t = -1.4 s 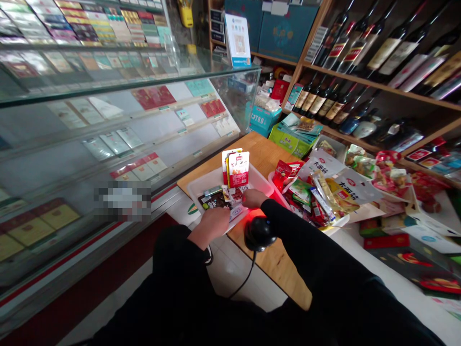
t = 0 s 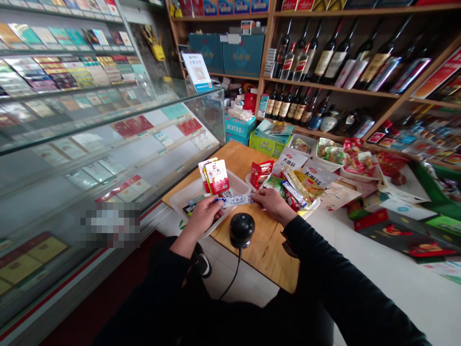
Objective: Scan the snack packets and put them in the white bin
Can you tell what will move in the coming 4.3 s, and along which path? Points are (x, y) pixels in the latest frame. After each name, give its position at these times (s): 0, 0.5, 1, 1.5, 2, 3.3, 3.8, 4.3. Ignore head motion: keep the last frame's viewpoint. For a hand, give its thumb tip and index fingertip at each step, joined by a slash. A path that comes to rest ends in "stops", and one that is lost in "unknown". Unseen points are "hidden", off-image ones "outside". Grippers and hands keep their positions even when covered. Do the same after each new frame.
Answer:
blue-and-white stick packet: (235, 200) (240, 200) (245, 201) (245, 203) (245, 202) (248, 209) (266, 190) (282, 179)
left hand: (223, 201)/(224, 204) (229, 201)/(228, 198) (234, 200)/(232, 209) (238, 200)/(236, 205) (235, 203)/(236, 201) (240, 206)/(241, 209) (255, 189)/(255, 191) (270, 183)/(271, 181)
right hand: (250, 195)/(254, 201) (256, 195)/(256, 198) (262, 198)/(262, 204) (259, 198)/(261, 204) (259, 202)/(258, 201) (265, 207)/(263, 211) (287, 187)/(282, 189) (302, 177)/(303, 172)

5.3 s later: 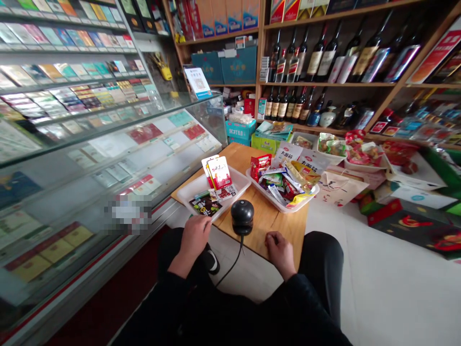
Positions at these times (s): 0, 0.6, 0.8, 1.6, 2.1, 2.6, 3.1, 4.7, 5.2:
small green snack stick: (201, 196) hidden hidden (217, 182) (229, 186) (230, 187) (232, 188) (241, 183) (256, 176)
left hand: (210, 222)/(213, 221) (209, 205)/(209, 206) (202, 200)/(201, 197) (214, 188)/(217, 185) (226, 192)/(230, 189) (225, 188)/(226, 186) (227, 188)/(227, 187) (236, 189)/(239, 183) (240, 188)/(241, 185)
right hand: (270, 235)/(267, 238) (269, 239)/(267, 239) (269, 238)/(267, 239) (265, 231)/(264, 234) (242, 189)/(242, 182) (241, 183)/(245, 188) (241, 185)/(245, 190) (252, 183)/(254, 183) (262, 178)/(264, 177)

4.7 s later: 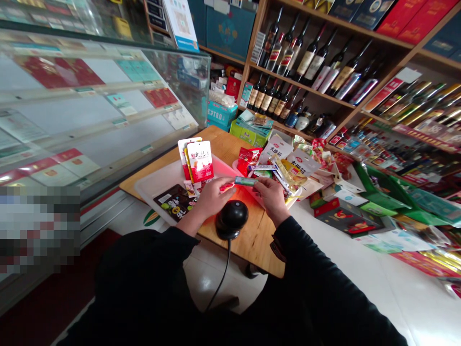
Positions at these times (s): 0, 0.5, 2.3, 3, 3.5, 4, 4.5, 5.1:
small green snack stick: (244, 182) (259, 174) hidden hidden hidden hidden hidden hidden
small black-and-yellow snack stick: hidden hidden hidden hidden (192, 182) (201, 173) (227, 179) (237, 191)
left hand: (236, 189)/(238, 180) (239, 187)/(240, 183) (192, 187)/(191, 187) (188, 185)/(191, 185) (189, 178)/(192, 178) (197, 174)/(194, 173) (218, 179)/(216, 181) (226, 190)/(228, 193)
right hand: (255, 182)/(253, 181) (264, 176)/(264, 175) (193, 183)/(194, 181) (189, 190)/(189, 187) (193, 190)/(193, 186) (203, 178)/(203, 176) (231, 180)/(231, 181) (245, 190)/(244, 192)

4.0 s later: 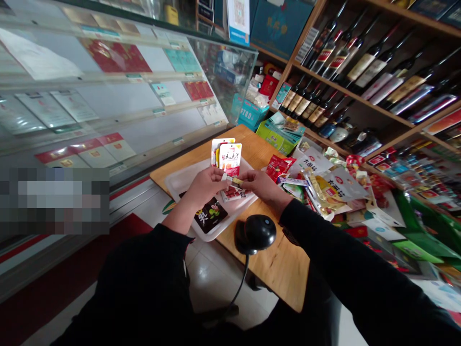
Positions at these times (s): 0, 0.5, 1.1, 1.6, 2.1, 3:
small black-and-yellow snack stick: (234, 181) (262, 192) (268, 207) (267, 208) (275, 204) (295, 192)
left hand: (231, 181)/(227, 179) (254, 192)/(250, 193) (258, 204)/(259, 207) (257, 206)/(258, 208) (260, 202)/(260, 202) (255, 200)/(255, 203)
right hand: (236, 186)/(235, 183) (266, 194)/(264, 194) (277, 207)/(275, 209) (275, 208)/(273, 210) (285, 204)/(283, 206) (302, 194)/(300, 197)

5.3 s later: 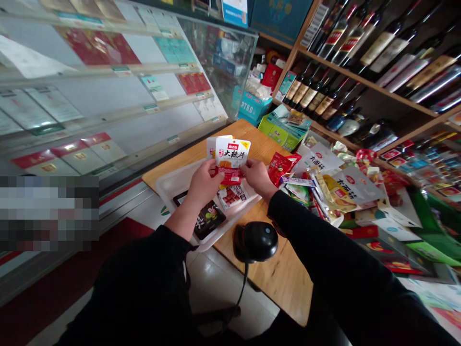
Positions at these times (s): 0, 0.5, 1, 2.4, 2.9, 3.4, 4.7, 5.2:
red-and-white snack pouch: (231, 161) (249, 171) (261, 185) (311, 211) (341, 182) (308, 167) (297, 158) (297, 158)
yellow snack pouch: (213, 154) (213, 154) (213, 154) (213, 154) (213, 154) (213, 154) (230, 165) (232, 167)
left hand: (225, 174)/(223, 163) (236, 180)/(235, 182) (245, 192)/(243, 197) (302, 210)/(297, 212) (342, 180)/(333, 185) (320, 157)/(315, 158) unknown

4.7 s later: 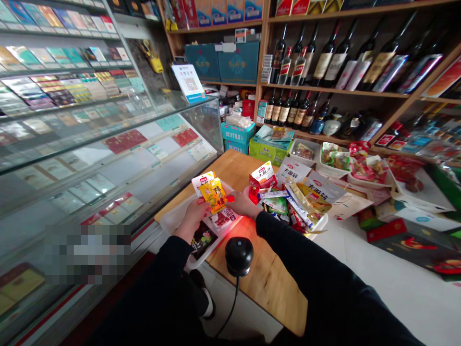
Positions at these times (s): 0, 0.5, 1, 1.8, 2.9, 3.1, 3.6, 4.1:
yellow snack pouch: (213, 194) (218, 195) (230, 191) (239, 201) (238, 205) (247, 204) (280, 203) (279, 210)
right hand: (227, 203)/(225, 200) (218, 205)/(216, 198) (230, 199)/(229, 198) (249, 223)/(247, 223) unknown

